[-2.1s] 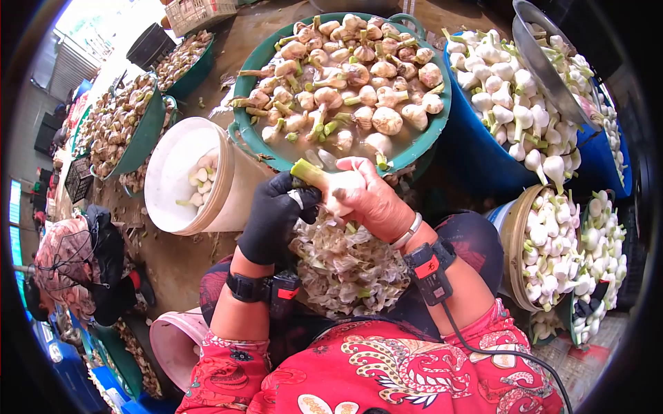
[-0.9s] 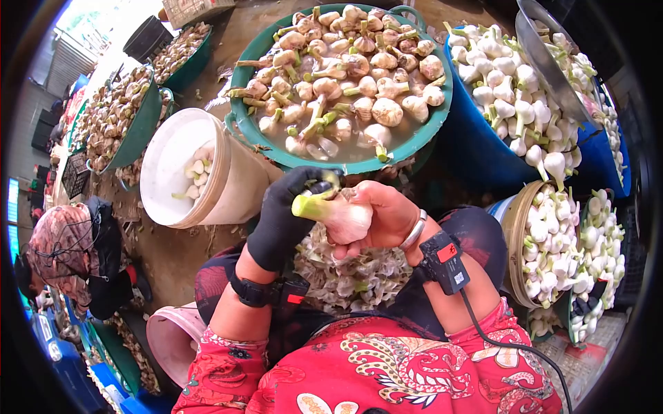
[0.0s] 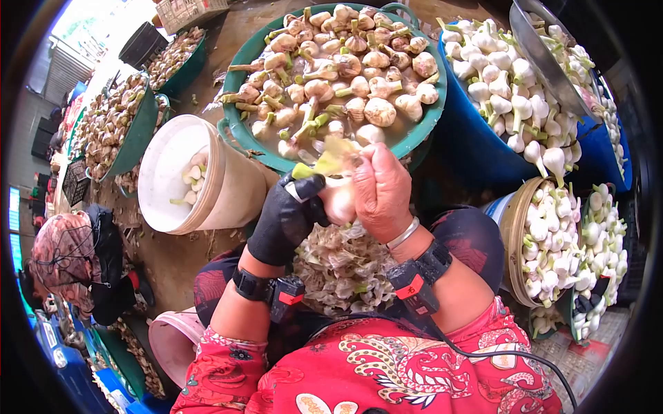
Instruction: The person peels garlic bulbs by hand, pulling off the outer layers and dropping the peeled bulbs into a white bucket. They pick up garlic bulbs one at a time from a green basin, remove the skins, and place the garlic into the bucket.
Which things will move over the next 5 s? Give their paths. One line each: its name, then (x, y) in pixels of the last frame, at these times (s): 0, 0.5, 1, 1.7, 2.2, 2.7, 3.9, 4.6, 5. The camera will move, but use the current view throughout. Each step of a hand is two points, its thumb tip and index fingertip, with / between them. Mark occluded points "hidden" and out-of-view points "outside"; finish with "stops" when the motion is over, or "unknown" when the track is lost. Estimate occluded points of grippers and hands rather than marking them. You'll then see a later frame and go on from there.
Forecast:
large garlic bulb with thick green stem: (338, 201) (323, 177) (340, 157) (341, 156) (344, 163) (163, 143) hidden hidden hidden
white garlic bulb with green stem: (370, 136) (370, 136) (370, 136) (370, 136) (370, 136) (370, 136) (351, 164) (341, 167) (343, 195)
left hand: (309, 169)/(330, 168) (291, 162)/(303, 150) (319, 167)/(319, 153) (316, 165)/(320, 149) (329, 175)/(328, 158) (166, 160)/(160, 141) (327, 157)/(340, 144) (309, 167)/(316, 152) (317, 185)/(325, 172)
right hand: (359, 160)/(364, 160) (342, 200)/(349, 193) (359, 171)/(362, 167) (362, 166)/(364, 164) (370, 163)/(374, 166) (350, 207)/(355, 211) (356, 189)/(356, 131) (334, 188)/(340, 147) (352, 172)/(329, 191)

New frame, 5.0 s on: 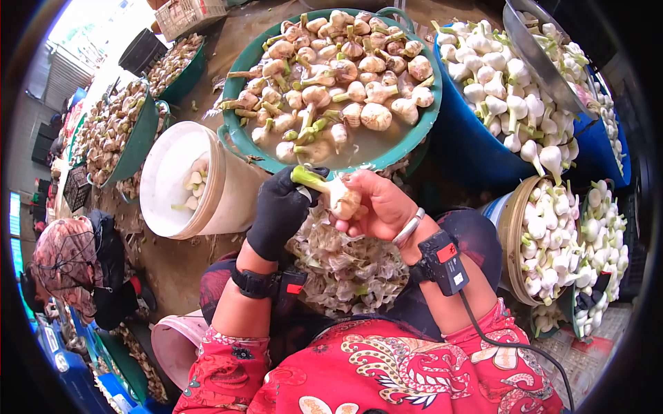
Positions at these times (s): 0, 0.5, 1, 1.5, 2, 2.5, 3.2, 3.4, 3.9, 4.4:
white garlic bulb with green stem: (341, 198) (340, 196) (298, 178) (324, 182) (324, 178) (270, 180) hidden hidden hidden hidden
garlic bulb with yellowish stem: hidden hidden (322, 153) (322, 153) (322, 153) (322, 153) (324, 151) (302, 150) (329, 186) (337, 183)
left hand: (315, 189)/(322, 176) (308, 191)/(312, 172) (278, 170)/(283, 158) (293, 169)/(304, 161) (296, 167)/(315, 163) (250, 181)/(252, 163) (306, 139)/(296, 134) (283, 140)/(290, 134) (305, 178)/(311, 164) (304, 181)/(313, 179)
right hand: (348, 175)/(326, 195) (350, 186)/(328, 185) (326, 222)/(325, 217) (333, 190)/(341, 195) (335, 214)/(331, 194) (339, 191)/(340, 200) (345, 231)/(342, 229) (342, 234)/(337, 222) (325, 202)/(330, 157) (322, 203)/(332, 162)

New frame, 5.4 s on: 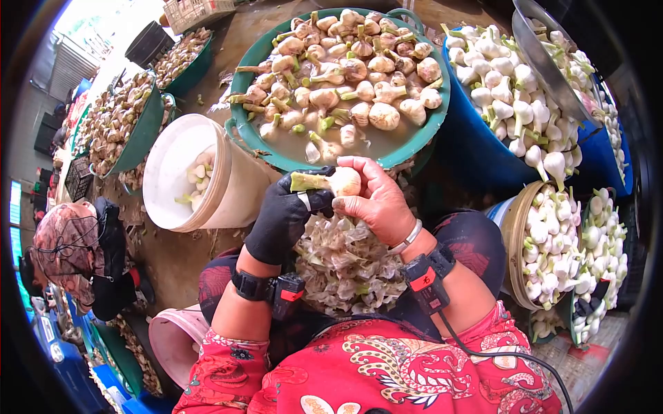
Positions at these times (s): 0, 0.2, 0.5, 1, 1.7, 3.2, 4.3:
garlic bulb with yellowish stem: (343, 182) (341, 193) (350, 215) (345, 194) (297, 172) hidden hidden
garlic bulb with short pale stem: (330, 151) (330, 151) (330, 151) (330, 151) (330, 151) (345, 181) (336, 181)
left hand: (326, 198)/(330, 177) (322, 201)/(326, 183) (319, 203)/(329, 192) (327, 192)/(330, 181) (280, 174)/(291, 159) (315, 179)/(325, 165) (307, 181)/(318, 168)
right hand: (334, 203)/(339, 167) (347, 186)/(332, 184) (348, 188)/(331, 215) (342, 182)/(338, 181) (335, 225)/(333, 209) (337, 202)/(338, 154) (331, 182)/(335, 157)

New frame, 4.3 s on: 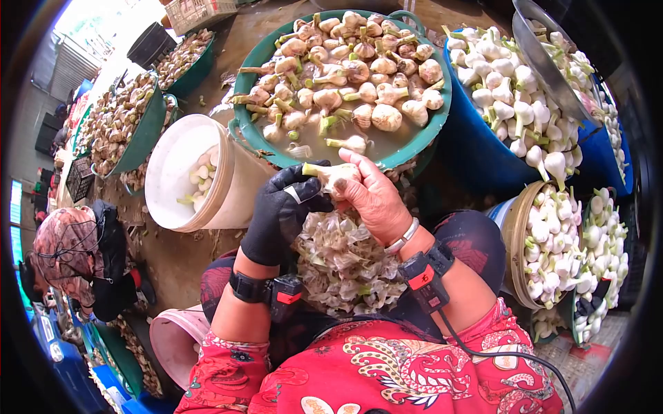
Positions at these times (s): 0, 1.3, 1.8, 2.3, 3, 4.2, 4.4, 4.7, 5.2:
garlic bulb with short pale stem: (341, 180) (343, 202) (338, 184) (246, 142) hidden hidden hidden hidden hidden
small garlic bulb with green stem: (354, 145) (354, 145) (354, 145) (354, 145) (371, 143) (360, 172) (359, 172) (360, 168) (354, 198)
left hand: (312, 180)/(322, 168) (318, 189)/(324, 182) (305, 174)/(318, 167) (228, 166)/(232, 148) (340, 162)/(344, 145) (327, 170)/(334, 164) (323, 172)/(333, 167) (324, 174)/(334, 165) (328, 194)/(332, 179)
right hand: (336, 181)/(339, 157) (347, 174)/(340, 176) (335, 206)/(345, 193) (351, 195)/(362, 202) (376, 193)/(373, 166) (345, 191)/(352, 157) (350, 185)/(349, 157) (348, 185)/(353, 153) (356, 183)/(340, 192)

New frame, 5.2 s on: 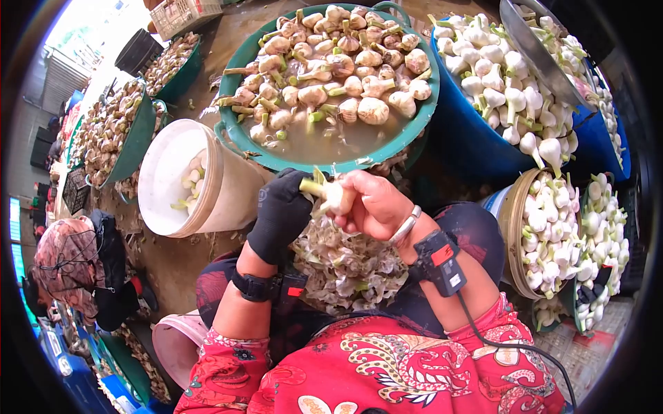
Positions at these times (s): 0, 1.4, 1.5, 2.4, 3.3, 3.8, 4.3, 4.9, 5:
small garlic bulb with green stem: (337, 197) (303, 180) (239, 162) hidden hidden hidden hidden hidden hidden
small garlic bulb with brown stem: hidden hidden hidden (344, 154) (331, 174) (334, 187) (334, 195) (329, 217) (327, 203)
left hand: (314, 193)/(317, 178) (293, 186)/(295, 163) (217, 166)/(225, 155) (312, 141)/(319, 143) (306, 177)/(314, 168) (314, 194)/(321, 180) (312, 193)/(317, 182) (311, 198)/(320, 185) (307, 186)/(311, 177)
right hand: (341, 181)/(326, 191) (327, 190)/(329, 180) (332, 190)/(329, 185) (340, 179)/(346, 137) (330, 176)/(328, 162) (336, 170)/(335, 173) (333, 193)/(326, 191) (328, 221)/(329, 220) (327, 202)/(323, 202)

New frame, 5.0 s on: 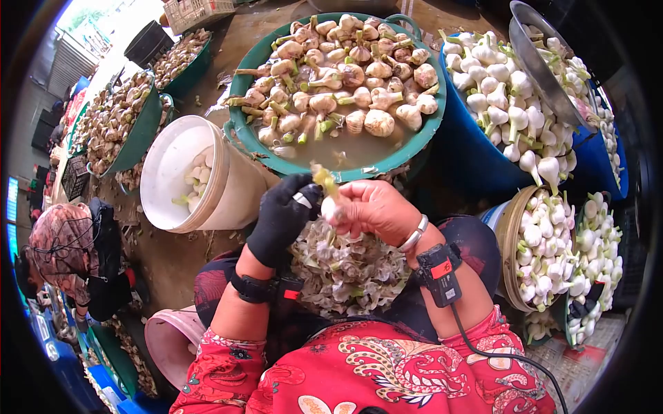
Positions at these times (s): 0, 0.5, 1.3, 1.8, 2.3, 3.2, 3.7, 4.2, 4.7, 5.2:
small garlic bulb with brown stem: (335, 208) (339, 200) (336, 179) (338, 181) (184, 204) hidden hidden hidden hidden hidden
brownish garlic bulb with green stem: hidden hidden hidden hidden hidden hidden hidden (350, 124) (343, 163) (339, 162)
left hand: (315, 191)/(319, 182) (317, 193)/(324, 188) (318, 188)/(321, 181) (324, 199)/(324, 187) (163, 218)/(165, 202) (336, 159)/(344, 153) (328, 160)/(327, 143) (322, 126)/(325, 116) (308, 174)/(312, 157) (301, 167)/(305, 154)
right hand: (336, 208)/(331, 207) (354, 179)/(354, 176) (343, 185)/(351, 180) (355, 177)/(361, 184) (346, 207)/(344, 207) (397, 144)/(398, 139) (392, 162)/(391, 156) (377, 166)/(379, 146) (349, 188)/(339, 171) (345, 186)/(348, 160)

